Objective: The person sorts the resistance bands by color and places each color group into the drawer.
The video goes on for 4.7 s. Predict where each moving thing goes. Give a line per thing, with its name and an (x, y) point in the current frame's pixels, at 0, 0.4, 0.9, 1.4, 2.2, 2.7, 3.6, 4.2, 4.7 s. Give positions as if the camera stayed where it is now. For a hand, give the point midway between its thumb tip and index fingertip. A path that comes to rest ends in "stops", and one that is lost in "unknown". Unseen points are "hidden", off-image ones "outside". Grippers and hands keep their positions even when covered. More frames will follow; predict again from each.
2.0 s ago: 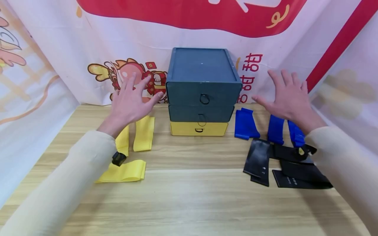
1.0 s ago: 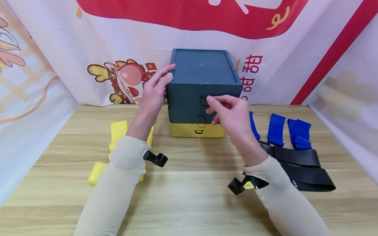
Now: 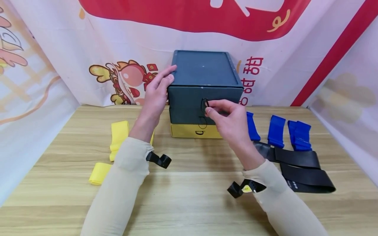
dark teal drawer with loop pull: (205, 98) (205, 99) (206, 100) (206, 105) (207, 111) stops
right hand: (204, 106) (203, 107) (204, 109) (205, 116) (206, 128) (207, 133) (212, 133) (256, 131) (263, 118)

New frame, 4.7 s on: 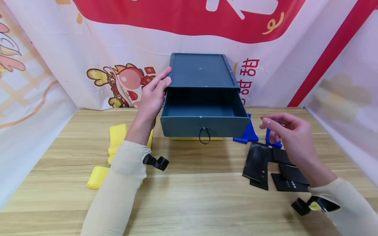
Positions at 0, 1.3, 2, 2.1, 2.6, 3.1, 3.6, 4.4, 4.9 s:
blue resistance band: (249, 133) (249, 133) (246, 133) (247, 133) (252, 127) (254, 117) (261, 109) (269, 91) (271, 73)
right hand: (260, 119) (243, 132) (243, 138) (244, 137) (248, 119) (257, 101) (266, 90) (281, 63) (288, 40)

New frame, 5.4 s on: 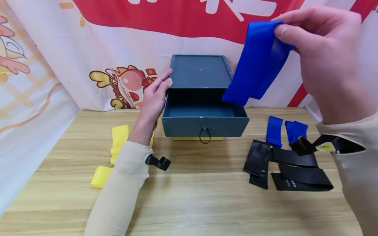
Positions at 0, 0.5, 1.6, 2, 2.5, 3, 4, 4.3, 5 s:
blue resistance band: (259, 63) (235, 79) (225, 102) (221, 104) (221, 105) (220, 107) (219, 110) stops
right hand: (277, 19) (247, 42) (227, 85) (222, 87) (222, 92) (220, 94) (258, 91) (270, 104) (270, 133)

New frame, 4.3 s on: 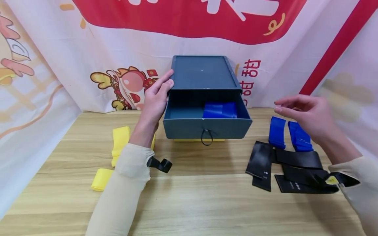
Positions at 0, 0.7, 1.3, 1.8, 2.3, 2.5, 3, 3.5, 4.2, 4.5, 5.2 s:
blue resistance band: (277, 132) (277, 132) (277, 132) (274, 130) (274, 129) (274, 128) (271, 125) (264, 120) (265, 106) (267, 99) (265, 68)
right hand: (273, 104) (273, 134) (270, 142) (272, 143) (273, 136) (275, 128) (275, 112) (273, 100) (277, 79) (280, 66) (280, 25)

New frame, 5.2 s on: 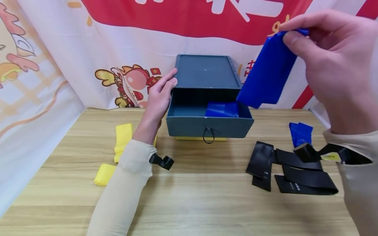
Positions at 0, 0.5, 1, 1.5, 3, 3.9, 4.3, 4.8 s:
blue resistance band: (269, 69) (223, 81) (204, 91) (202, 102) (198, 103) stops
right hand: (285, 27) (223, 43) (198, 64) (195, 88) (222, 86) (290, 118) (298, 133) (301, 142)

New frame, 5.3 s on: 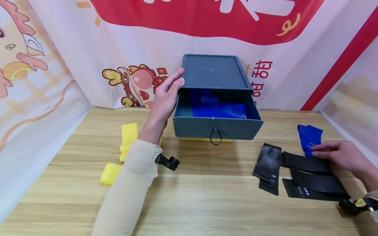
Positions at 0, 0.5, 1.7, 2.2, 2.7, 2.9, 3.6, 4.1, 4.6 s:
blue resistance band: (310, 139) (310, 139) (296, 129) (290, 117) (283, 107) (282, 100) (281, 67) (232, 77) (222, 91)
right hand: (311, 149) (312, 144) (300, 109) (292, 95) (289, 78) (289, 69) (292, 22) (234, 36) (218, 63)

